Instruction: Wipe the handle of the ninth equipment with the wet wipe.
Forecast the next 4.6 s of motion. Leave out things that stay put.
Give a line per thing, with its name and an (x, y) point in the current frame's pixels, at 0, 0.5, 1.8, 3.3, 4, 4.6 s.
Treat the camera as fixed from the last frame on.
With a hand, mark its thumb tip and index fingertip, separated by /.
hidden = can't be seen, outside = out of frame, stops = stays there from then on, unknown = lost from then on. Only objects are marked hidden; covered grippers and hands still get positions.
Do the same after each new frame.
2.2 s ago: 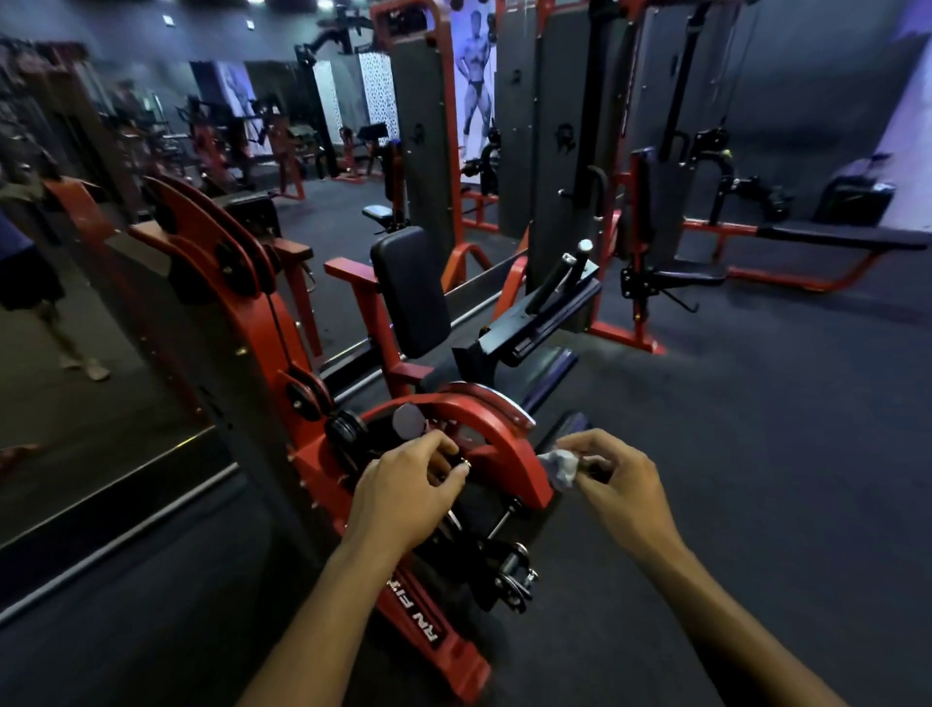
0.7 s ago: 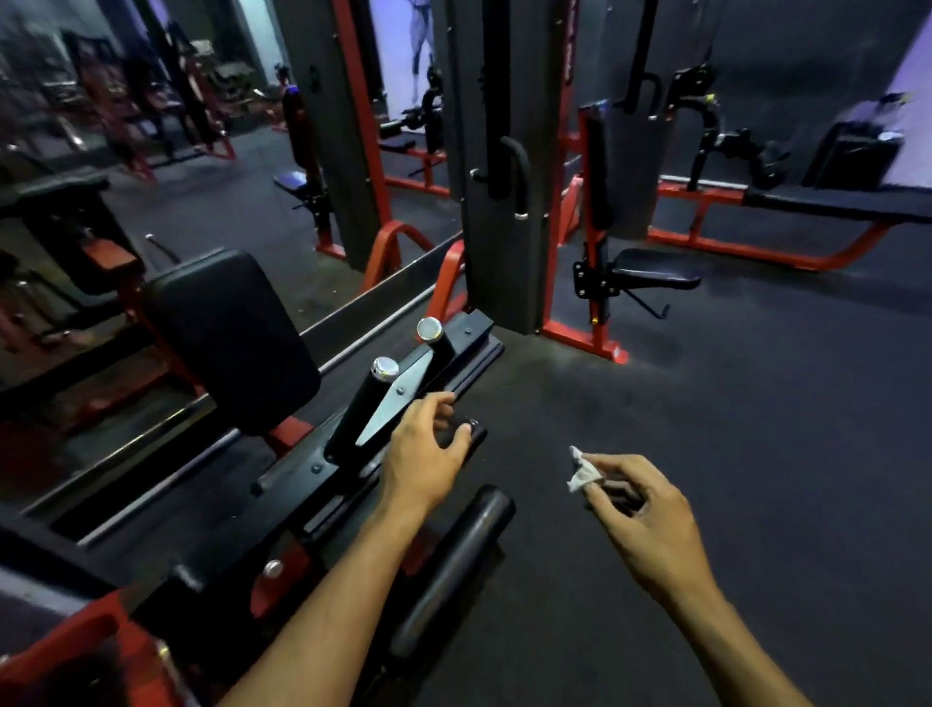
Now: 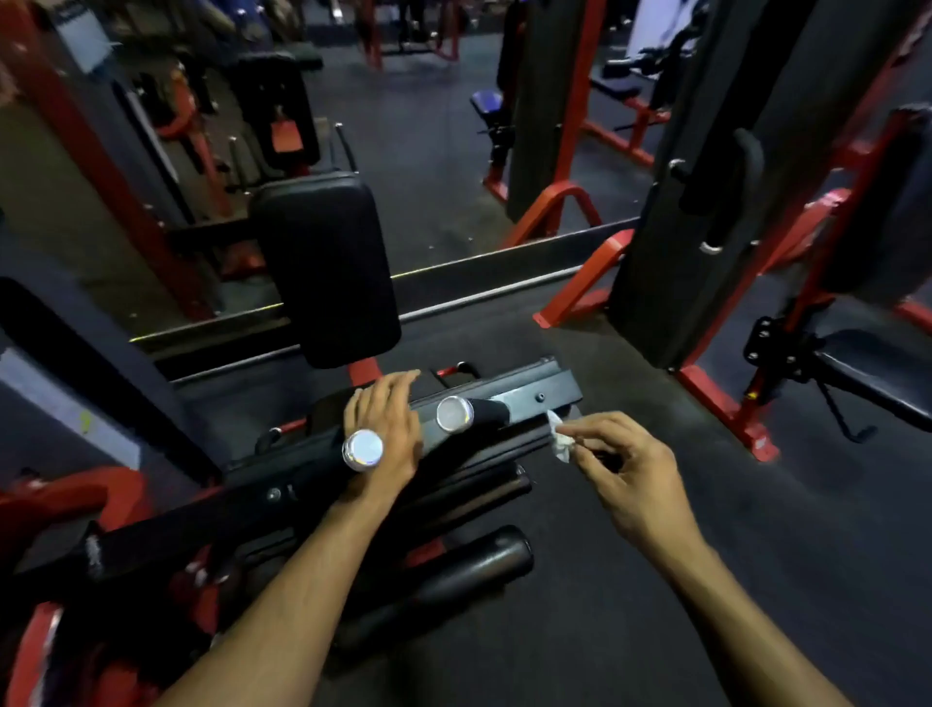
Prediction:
white wet wipe: (559, 436) (524, 396) (511, 354) (478, 403) stops
left hand: (405, 413)/(403, 382) (405, 412)/(406, 423) (477, 451)/(452, 445) (488, 389)/(505, 428) (485, 393)/(519, 430) (485, 389)/(524, 424)
right hand: (571, 449)/(557, 434) (533, 400)/(523, 395) (508, 353)/(514, 354) (462, 396)/(481, 403) (468, 393)/(486, 400) (465, 393)/(488, 408)

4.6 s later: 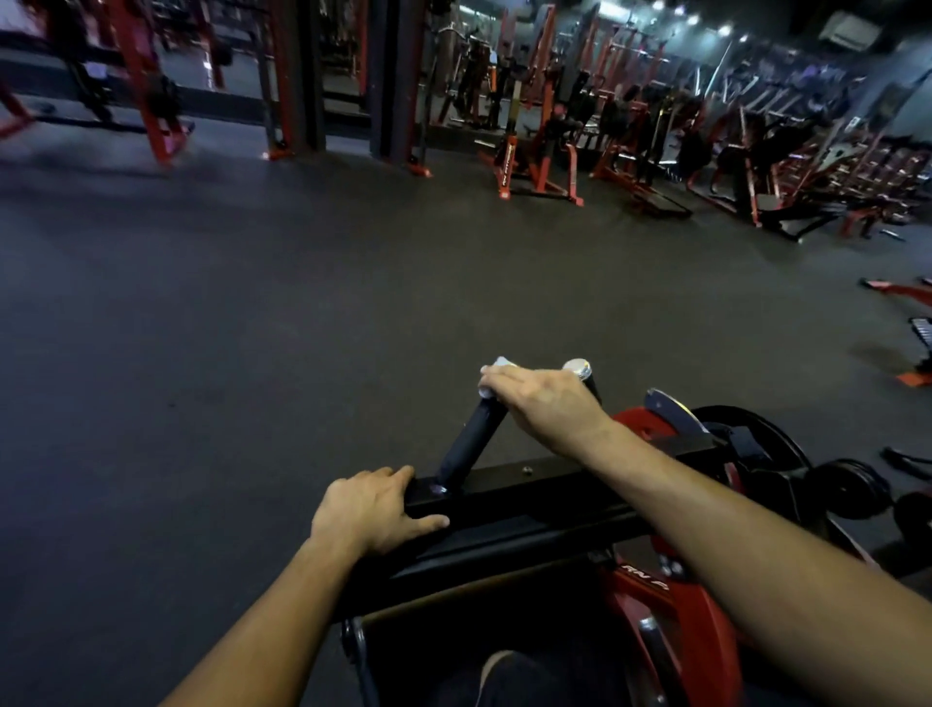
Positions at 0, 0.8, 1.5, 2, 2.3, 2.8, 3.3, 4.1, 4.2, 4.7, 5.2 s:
white wet wipe: (495, 372) (443, 453) (431, 467) (487, 397) (452, 462) (514, 413) (513, 415) (507, 426) (501, 437) (520, 370) (497, 447)
left hand: (448, 518)/(408, 488) (439, 526)/(389, 502) (437, 519)/(389, 495) (443, 525)/(390, 505) (447, 525)/(401, 500) (450, 522)/(405, 500) (447, 521)/(406, 494) (446, 522)/(402, 499) (446, 521)/(404, 498) (446, 520)/(403, 493) (446, 519)/(403, 486)
right hand: (503, 397)/(481, 394) (455, 488)/(436, 480) (437, 505)/(423, 493) (498, 407)/(487, 404) (457, 486)/(444, 479) (521, 406)/(521, 393) (504, 401)/(503, 376) (503, 396)/(486, 380) (496, 412)/(480, 394) (509, 373)/(505, 356) (496, 422)/(484, 413)

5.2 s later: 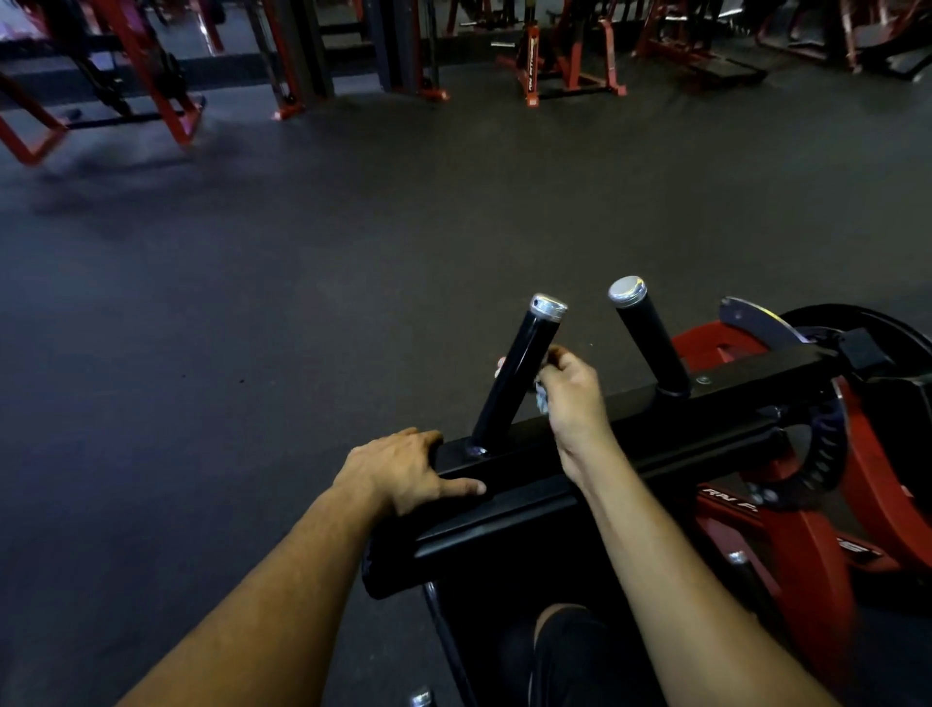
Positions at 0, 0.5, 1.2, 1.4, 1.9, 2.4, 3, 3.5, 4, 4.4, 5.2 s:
white wet wipe: (540, 395) (538, 376) (529, 389) (527, 314) (480, 428) (630, 438) (714, 394) (681, 389) (686, 372) (687, 366) (679, 356)
left hand: (489, 484)/(443, 447) (490, 485)/(442, 445) (489, 487)/(445, 448) (490, 488)/(445, 454) (487, 488)/(436, 458) (482, 484)/(442, 425) (617, 457)/(589, 381) (626, 448)/(584, 413) stops
right hand: (536, 366)/(520, 358) (551, 366)/(552, 356) (554, 379)/(550, 374) (539, 336)/(531, 328) (494, 447)/(479, 448) (649, 447)/(643, 437) (721, 411)/(715, 385) (688, 401)/(686, 394) (698, 373)/(673, 354) (699, 364)/(678, 343) (690, 358)/(677, 342)

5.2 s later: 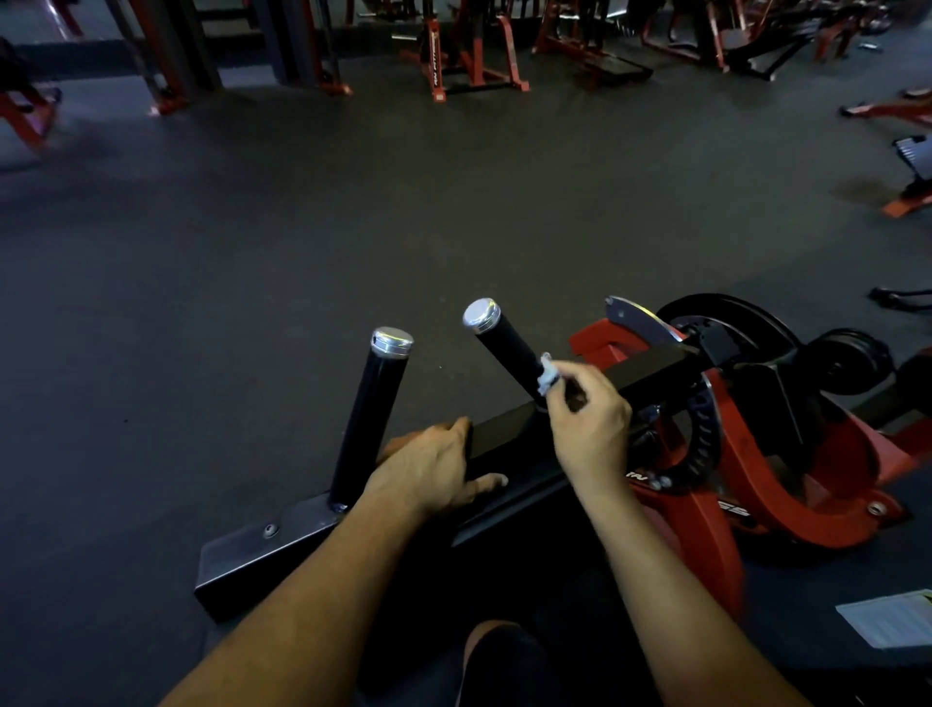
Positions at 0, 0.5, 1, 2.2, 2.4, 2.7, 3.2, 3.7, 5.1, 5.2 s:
white wet wipe: (548, 375) (527, 339) (504, 312) (513, 378) (468, 339) (526, 404) (519, 302) (513, 315) (500, 297) (508, 311)
right hand: (558, 375)/(544, 360) (540, 341)/(517, 328) (514, 316)/(493, 305) (516, 373)/(504, 368) (481, 336)/(485, 337) (536, 408)/(534, 402) (513, 294)/(502, 303) (501, 311)/(486, 330) (506, 304)/(483, 309) (518, 316)/(499, 312)

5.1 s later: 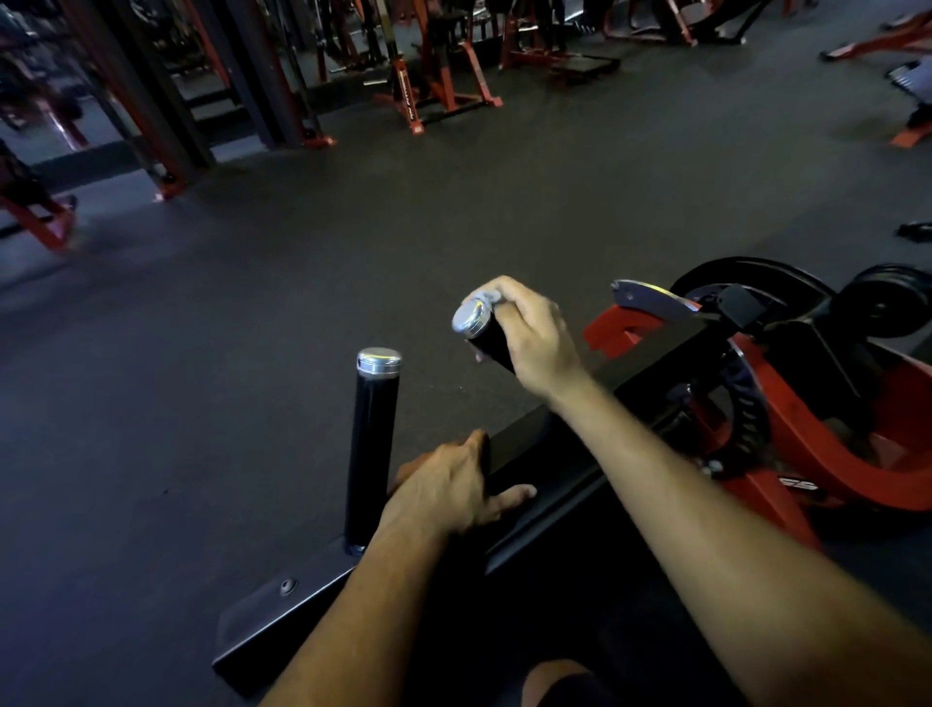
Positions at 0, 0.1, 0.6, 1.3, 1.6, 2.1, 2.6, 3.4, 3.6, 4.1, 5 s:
white wet wipe: (489, 297) (500, 310) (540, 362) (518, 352) (573, 386) (448, 336) (460, 353) (675, 528) (771, 695) outside outside
left hand: (537, 493)/(487, 463) (536, 490)/(488, 454) (535, 489)/(487, 459) (534, 490)/(486, 460) (536, 490)/(486, 457) (534, 486)/(482, 448) (526, 478)/(476, 423) (527, 487)/(517, 415) (535, 535)/(549, 454) outside (749, 686)/(756, 643)
right hand: (498, 304)/(474, 313) (512, 314)/(492, 313) (570, 363)/(545, 343) (552, 358)/(534, 336) (592, 386)/(576, 369) (469, 324)/(455, 329) (468, 346)/(468, 344) (679, 536)/(662, 527) (772, 701)/(753, 686) outside outside

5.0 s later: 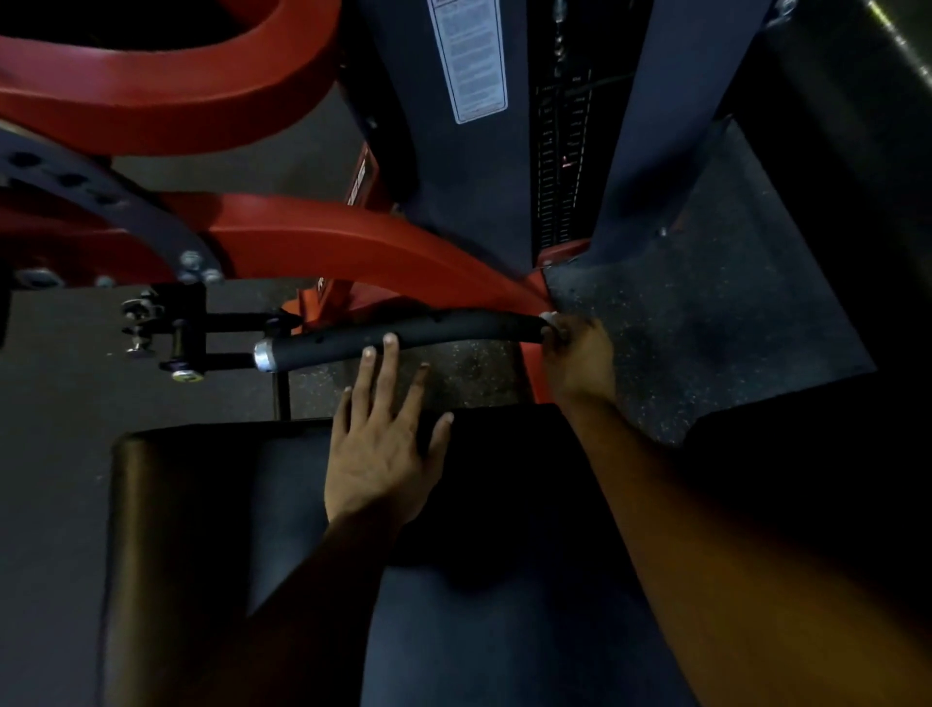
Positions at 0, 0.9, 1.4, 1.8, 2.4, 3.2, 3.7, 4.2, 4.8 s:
white wet wipe: (552, 322) (532, 326) (515, 329) (566, 325) (536, 316) (542, 314) (545, 312) (553, 322) (562, 334)
left hand: (441, 413)/(415, 366) (446, 413)/(419, 379) (446, 413)/(420, 383) (446, 414)/(420, 388) (445, 413)/(421, 390) stops
right hand: (549, 324)/(544, 325) (544, 334)/(528, 307) (523, 335)/(516, 318) (573, 331)/(577, 324) (543, 327)/(527, 305) (538, 328)/(521, 310) (555, 305)/(544, 317) (497, 311)/(507, 312) (561, 337)/(576, 323)

